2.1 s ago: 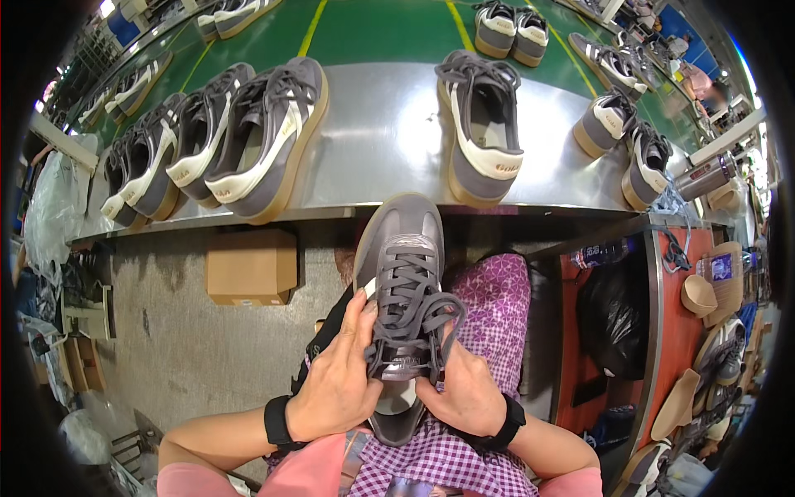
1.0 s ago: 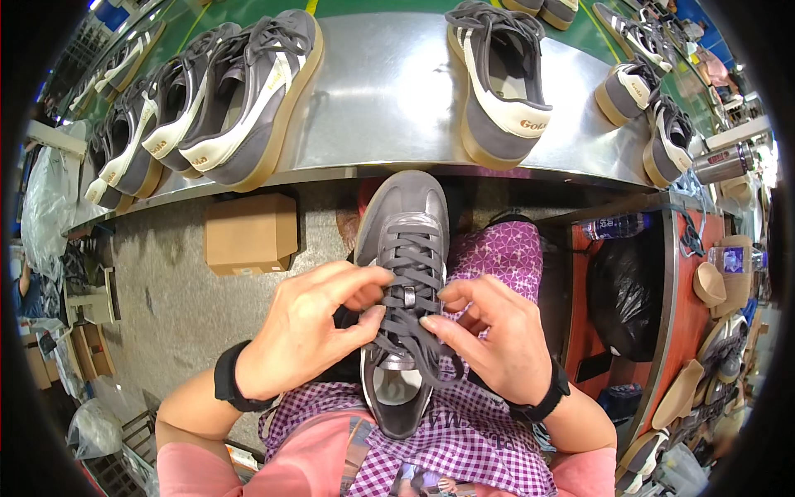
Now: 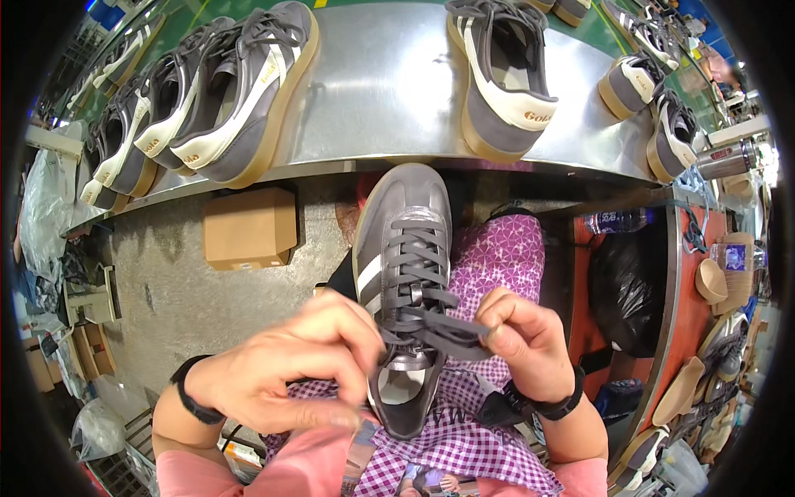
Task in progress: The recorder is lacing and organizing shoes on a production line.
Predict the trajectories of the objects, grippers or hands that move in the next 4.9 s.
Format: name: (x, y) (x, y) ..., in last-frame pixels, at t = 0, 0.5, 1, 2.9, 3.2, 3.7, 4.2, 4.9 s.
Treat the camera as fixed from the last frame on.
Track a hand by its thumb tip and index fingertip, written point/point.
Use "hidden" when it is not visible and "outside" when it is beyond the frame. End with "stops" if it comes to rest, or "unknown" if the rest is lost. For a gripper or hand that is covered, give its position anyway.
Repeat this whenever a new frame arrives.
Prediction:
gray sneaker with white stripes: (404, 296) (403, 297) (402, 294) (409, 293) (401, 300) (409, 303) (402, 274) (419, 300)
left hand: (360, 429)/(353, 410) (353, 401)/(324, 393) (311, 385)/(314, 388) (227, 492)/(226, 481) (364, 352)/(353, 332) (372, 342)/(368, 322) (476, 431)/(459, 418) (423, 328)/(421, 304)
right hand: (482, 338)/(479, 338) (487, 318)/(475, 325) (486, 311)/(474, 314) (409, 407)/(411, 363) (442, 386)/(444, 368) (706, 433)/(698, 432) (658, 300)/(655, 256) (488, 345)/(485, 339)

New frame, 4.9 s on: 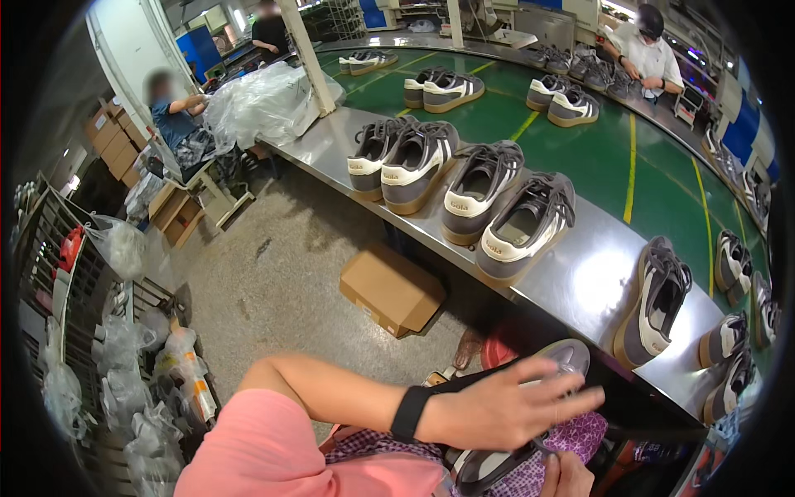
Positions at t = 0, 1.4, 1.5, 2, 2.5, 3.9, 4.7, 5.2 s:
gray sneaker with white stripes: (522, 422) (594, 242) (586, 256) stops
gray sneaker with white stripes: (652, 302) (652, 302) (652, 302) (543, 404) (521, 419) (529, 416) (532, 415) (539, 413)
left hand: (537, 429)/(546, 416) (599, 241)/(597, 207) (612, 288)/(625, 255) (514, 427)/(549, 375) (470, 447)/(498, 409) (541, 380)/(536, 372) (526, 415)/(532, 401) (495, 447)/(511, 432)
right hand: (548, 468)/(546, 465) (672, 321)/(676, 316) (664, 311)/(674, 305) (525, 451)/(589, 409) (501, 466)/(552, 427) (563, 412)/(568, 404) (521, 453)/(551, 428) (518, 467)/(534, 454)

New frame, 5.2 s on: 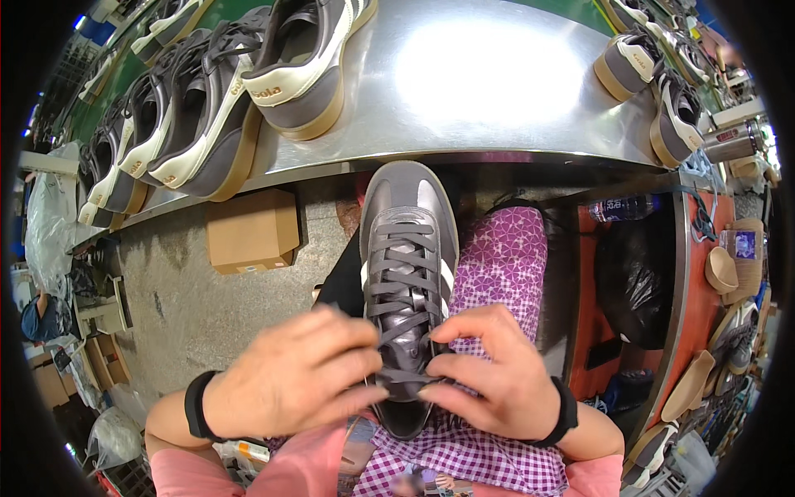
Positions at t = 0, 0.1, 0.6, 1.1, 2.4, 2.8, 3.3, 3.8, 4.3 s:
left hand: (376, 383)/(373, 359) (374, 397)/(371, 372) (391, 385)/(408, 373) (399, 391)/(414, 384) (332, 433)/(315, 412) (394, 389)/(406, 375) (379, 389)/(365, 384) (383, 273)/(384, 257) (379, 326)/(370, 283)
right hand: (430, 383)/(436, 359) (430, 375)/(438, 358) (440, 319)/(445, 308) (450, 304)/(454, 287) (435, 355)/(445, 327) (439, 349)/(443, 346) (456, 327)/(449, 335) (455, 302)/(444, 302) (426, 290)/(433, 274)

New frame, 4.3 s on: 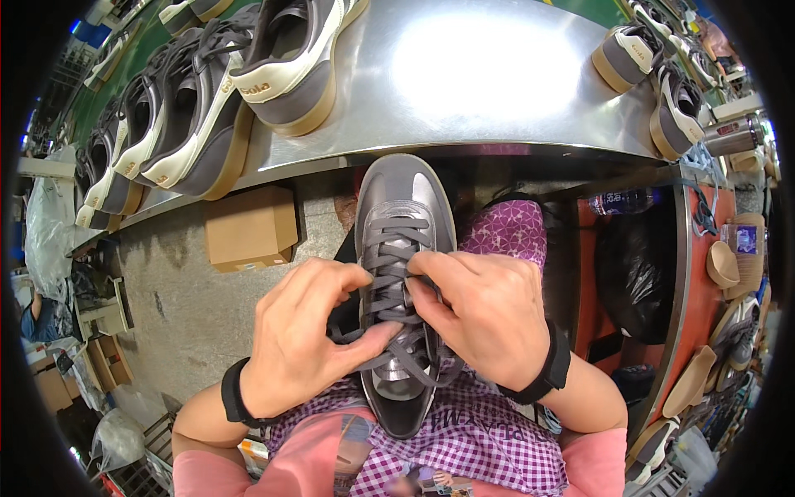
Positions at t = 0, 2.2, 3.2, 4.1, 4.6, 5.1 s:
left hand: (374, 323)/(363, 280) (381, 368)/(370, 348) (348, 433)/(321, 418) (413, 382)/(414, 357) (360, 358)/(352, 326) (370, 370)/(359, 360)
right hand: (421, 286)/(428, 270) (511, 399)/(510, 376) (449, 412)/(455, 365) (483, 344)/(484, 324) (448, 411)/(449, 394) (399, 380)/(408, 366)

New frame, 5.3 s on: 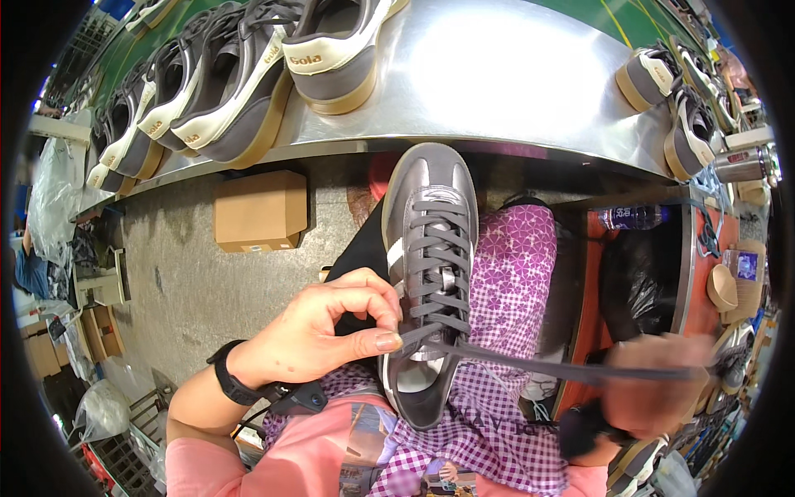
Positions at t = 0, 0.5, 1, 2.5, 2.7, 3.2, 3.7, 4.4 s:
gray sneaker with white stripes: (339, 45) (339, 45) (339, 45) (373, 26) (421, 5) outside outside outside
gray sneaker with white stripes: (429, 283) (440, 261) (451, 279) (476, 78) (499, 58) outside outside outside
gray sneaker with white stripes: hidden hidden hidden outside outside outside outside (427, 5)
gray sneaker with white stripes: hidden hidden hidden outside outside outside outside (531, 47)
left hand: (397, 350)/(394, 331) (489, 431)/(479, 410) (420, 315)/(396, 309) (417, 210)/(438, 132) (436, 174)/(423, 113) outside outside (445, 92)/(453, 54)
right hand: (655, 388)/(646, 403) (656, 319)/(674, 275) (515, 365)/(512, 371) (540, 90)/(536, 78) (566, 96)/(576, 79) (569, 104)/(580, 84) (562, 100)/(576, 82) (550, 85)/(564, 71)

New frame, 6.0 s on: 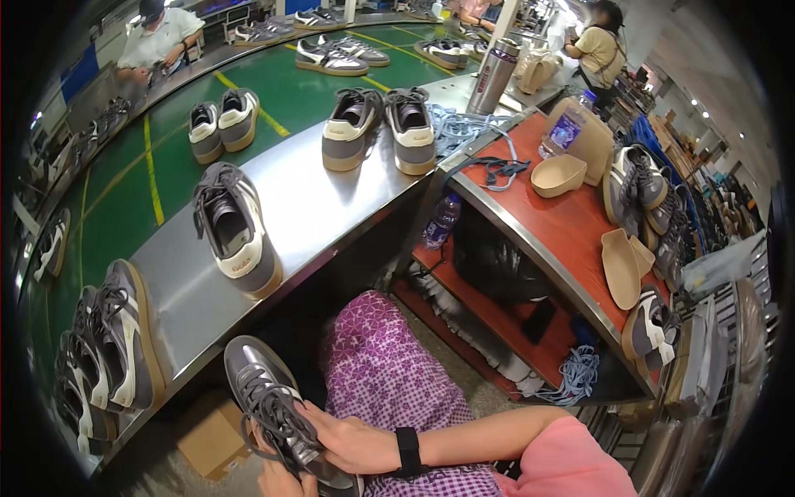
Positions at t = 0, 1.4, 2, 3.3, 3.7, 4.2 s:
gray sneaker with white stripes: (283, 416) (267, 413) (266, 408) (275, 407) (271, 401) (282, 418)
left hand: (310, 467)/(266, 432) (274, 425)/(263, 405) (264, 425)/(251, 408) (264, 403)/(259, 402) (259, 407)/(253, 396) (250, 424)/(246, 402)
right hand: (321, 453)/(293, 398) (307, 407)/(303, 399) (304, 402)/(299, 387) (283, 361)/(284, 365) (286, 375)/(281, 368) (268, 402)/(272, 394)

